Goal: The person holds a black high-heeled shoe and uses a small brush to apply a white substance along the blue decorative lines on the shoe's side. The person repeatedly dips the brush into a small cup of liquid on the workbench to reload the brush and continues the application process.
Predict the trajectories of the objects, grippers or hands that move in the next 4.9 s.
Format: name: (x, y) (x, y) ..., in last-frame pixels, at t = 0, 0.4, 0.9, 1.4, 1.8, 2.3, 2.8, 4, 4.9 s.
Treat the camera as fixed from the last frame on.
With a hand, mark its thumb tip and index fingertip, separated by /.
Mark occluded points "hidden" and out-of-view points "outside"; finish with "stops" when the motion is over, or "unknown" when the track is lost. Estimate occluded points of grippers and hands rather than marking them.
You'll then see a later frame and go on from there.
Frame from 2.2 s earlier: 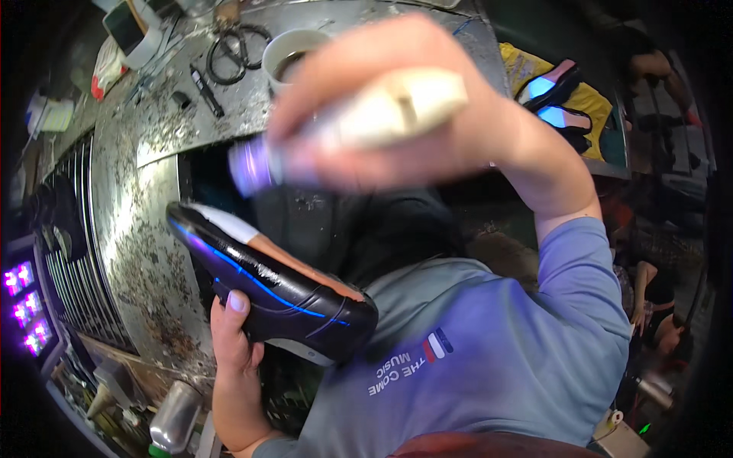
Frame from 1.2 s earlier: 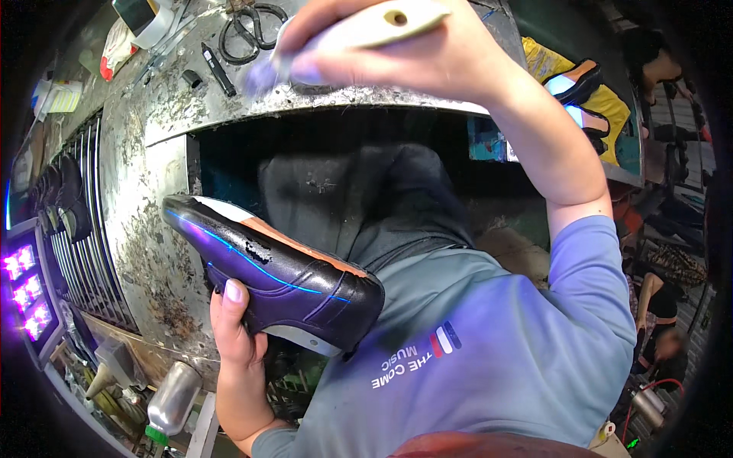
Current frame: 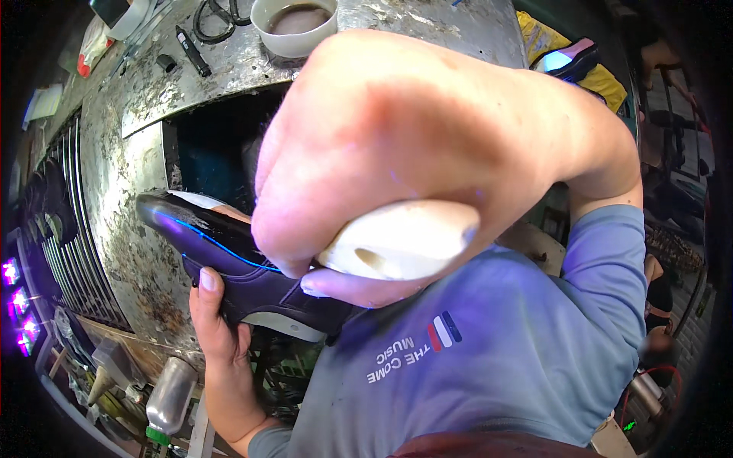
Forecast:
small brush with cream handle: (384, 243) (442, 261) (499, 281) (587, 288) outside outside (318, 229) (291, 227) (229, 160)
black leather shoe: (246, 269) (245, 284) (273, 310) (275, 339) (265, 250) (259, 229) (250, 321) (318, 276) (372, 233)
left hand: (200, 273)/(222, 245) (188, 273)/(216, 230) (217, 258)/(243, 218) (229, 246)/(265, 205) (282, 221)/(322, 193) (293, 212)/(322, 184) (281, 217)/(315, 187) (312, 225)/(335, 211) (302, 247)/(320, 235)
right hand: (341, 265)/(341, 249) (367, 270)/(362, 254) (417, 313)/(408, 296) (428, 320)/(408, 294) outside (301, 4)/outside (280, 273)/(255, 239) (279, 264)/(264, 233) (300, 229)/(295, 207)

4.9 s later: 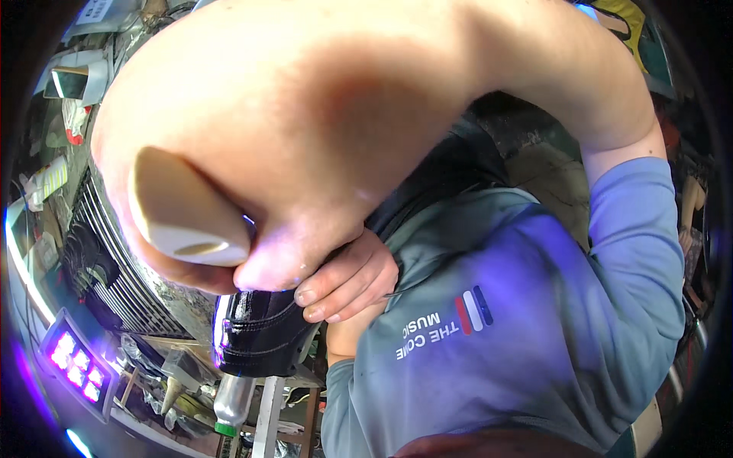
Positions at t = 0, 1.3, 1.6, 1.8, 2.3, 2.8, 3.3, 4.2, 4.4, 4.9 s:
small brush with cream handle: (189, 218) outside outside outside outside outside outside (419, 139) (253, 111) (220, 2)
black leather shoe: (261, 326) (194, 301) (132, 292) (115, 266) (104, 245) (97, 252) stops
black leather shoe: outside outside outside outside outside outside outside (258, 217) (274, 242) (292, 261)
left hand: (307, 253)/(312, 247) (176, 323)/(175, 295) (128, 301)/(124, 299) (107, 269)/(101, 278) (100, 250)/(95, 264) (180, 236)/(162, 223) (244, 218)/(224, 205) (389, 184)/(273, 147) (338, 227)/(265, 194) (310, 294)/(289, 227)
right hand: (272, 262)/(271, 233) (290, 15)/(256, 2) (333, 3)/outside (327, 0)/outside (293, 23)/(280, 5) outside outside (356, 261)/(290, 45) (233, 193)/(199, 84) (214, 20)/(214, 8)

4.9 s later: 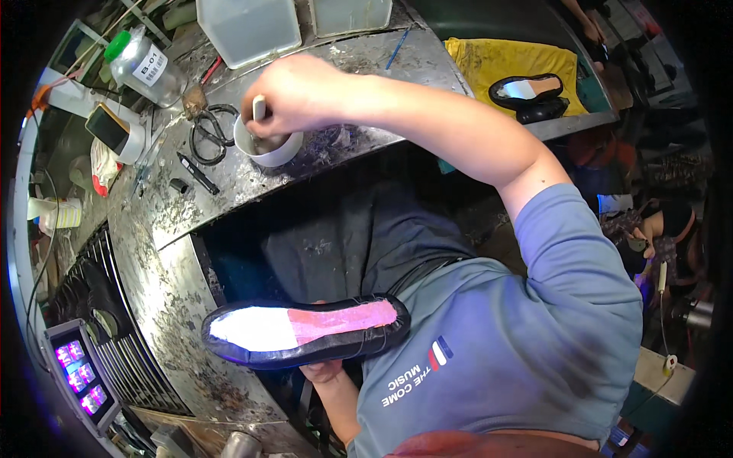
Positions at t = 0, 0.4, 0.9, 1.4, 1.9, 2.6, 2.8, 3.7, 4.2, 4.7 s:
small brush with cream handle: (260, 114) (275, 112) (306, 103) (331, 213) (328, 218) (391, 226) (419, 218) (394, 203) (349, 225) (344, 248)
black leather shoe: (305, 332) (285, 354) (318, 329) (319, 325) (316, 325) (295, 327) (286, 328) (266, 333) (290, 323) (292, 318)
left hand: (318, 364)/(297, 311) (323, 349)/(264, 336) (282, 349)/(269, 340) (272, 353)/(269, 342) (265, 350)/(261, 337) (276, 338)/(235, 316) (280, 341)/(228, 315) (324, 355)/(261, 323) (325, 357)/(279, 317) (293, 348)/(285, 314)
right hand: (256, 128)/(254, 118) (265, 126)/(267, 114) (297, 125)/(281, 115) (331, 268)/(306, 259) (332, 285)/(311, 267) (362, 302)/(340, 280) (370, 300)/(347, 278) (356, 292)/(336, 266) (297, 281)/(287, 256) (298, 283)/(294, 274)

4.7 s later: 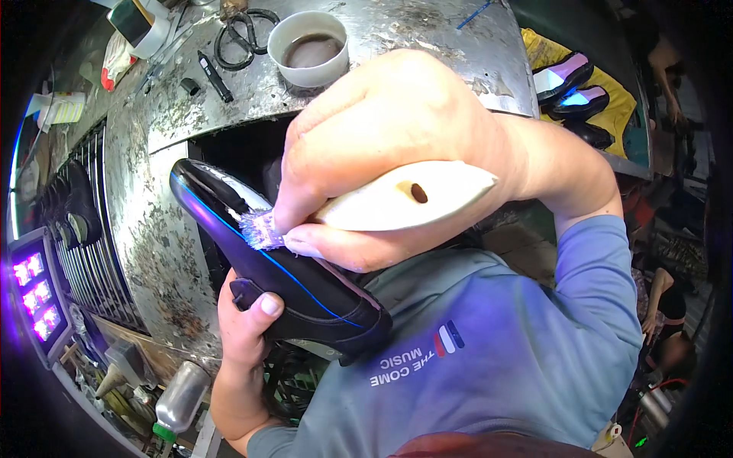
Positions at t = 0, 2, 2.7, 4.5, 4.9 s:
small brush with cream handle: (378, 204) (323, 200) (378, 264) (574, 311) (315, 26)
black leather shoe: (281, 266) (276, 273) (260, 271) (277, 261) (284, 255)
left hand: (272, 298)/(270, 253) (244, 281)/(256, 248) (234, 280)/(244, 251) (244, 253)/(280, 218) (313, 241)/(339, 219)
right hand: (305, 232)/(303, 219) (291, 248)/(274, 221) (347, 274)/(339, 255) (421, 287)/(398, 256) (309, 39)/(307, 29)

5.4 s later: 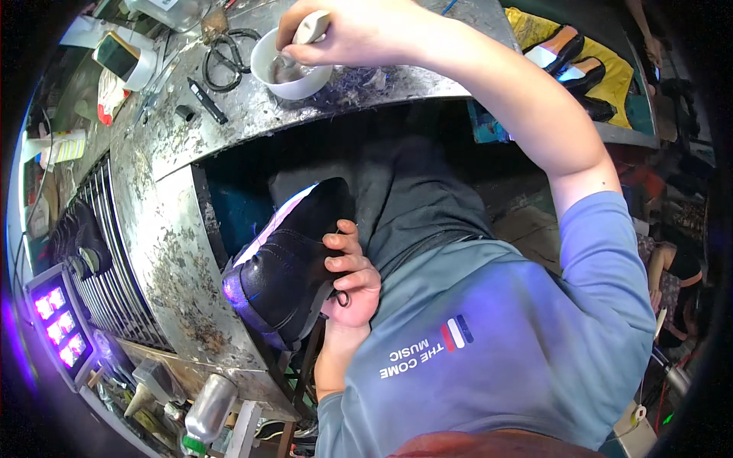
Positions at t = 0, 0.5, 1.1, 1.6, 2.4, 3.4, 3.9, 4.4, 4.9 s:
small brush with cream handle: (304, 37) (380, 286) (321, 284) (320, 245) (310, 208) (390, 101) (392, 109) (376, 77) (553, 56)
black leather shoe: (286, 263) (287, 336) (287, 347) (274, 336) (289, 317) (227, 301) (108, 275) (96, 221) (92, 235)
left hand: (317, 247)/(338, 220) (306, 250)/(318, 227) (322, 245)/(344, 222) (327, 247)/(346, 237) (322, 270)/(330, 264) (196, 341)/(209, 301) (110, 284)/(105, 286) (98, 227)/(86, 238) (113, 244)/(94, 251)
right hand: (282, 54)/(284, 41) (301, 312)/(281, 283) (314, 303)/(297, 277) (287, 290)/(276, 268) (297, 270)/(294, 249) (397, 131)/(365, 111) (404, 132)/(378, 109) (358, 98)/(346, 84) (536, 56)/(520, 32)

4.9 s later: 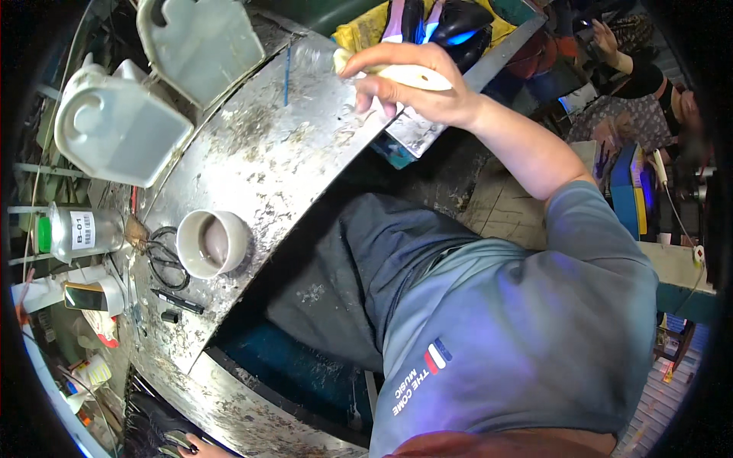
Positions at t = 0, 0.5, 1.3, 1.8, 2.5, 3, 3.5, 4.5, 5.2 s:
small brush with cream handle: (384, 73) (390, 52) outside (268, 333) (186, 240) (201, 232) (297, 303) (314, 340) (431, 308)
black leather shoe: (401, 23) (396, 42) (393, 17) (308, 363) (342, 381) (346, 418) (340, 406) (345, 405) (323, 405)
left hand: (186, 429)/(174, 442) (235, 400)/(212, 403) (333, 322)/(272, 310) (337, 364)/(282, 359) (357, 407)/(325, 379) (330, 402)/(300, 419) (326, 429)/(315, 427) (318, 420)/(311, 417) (330, 403)/(278, 407)
right hand: (369, 91)/(342, 77) (405, 62)/(386, 55) outside (290, 364)/(249, 327) (192, 252)/(186, 242) (204, 259)/(192, 244) (317, 351)/(292, 341) (347, 396)/(327, 375) (423, 372)/(402, 363)

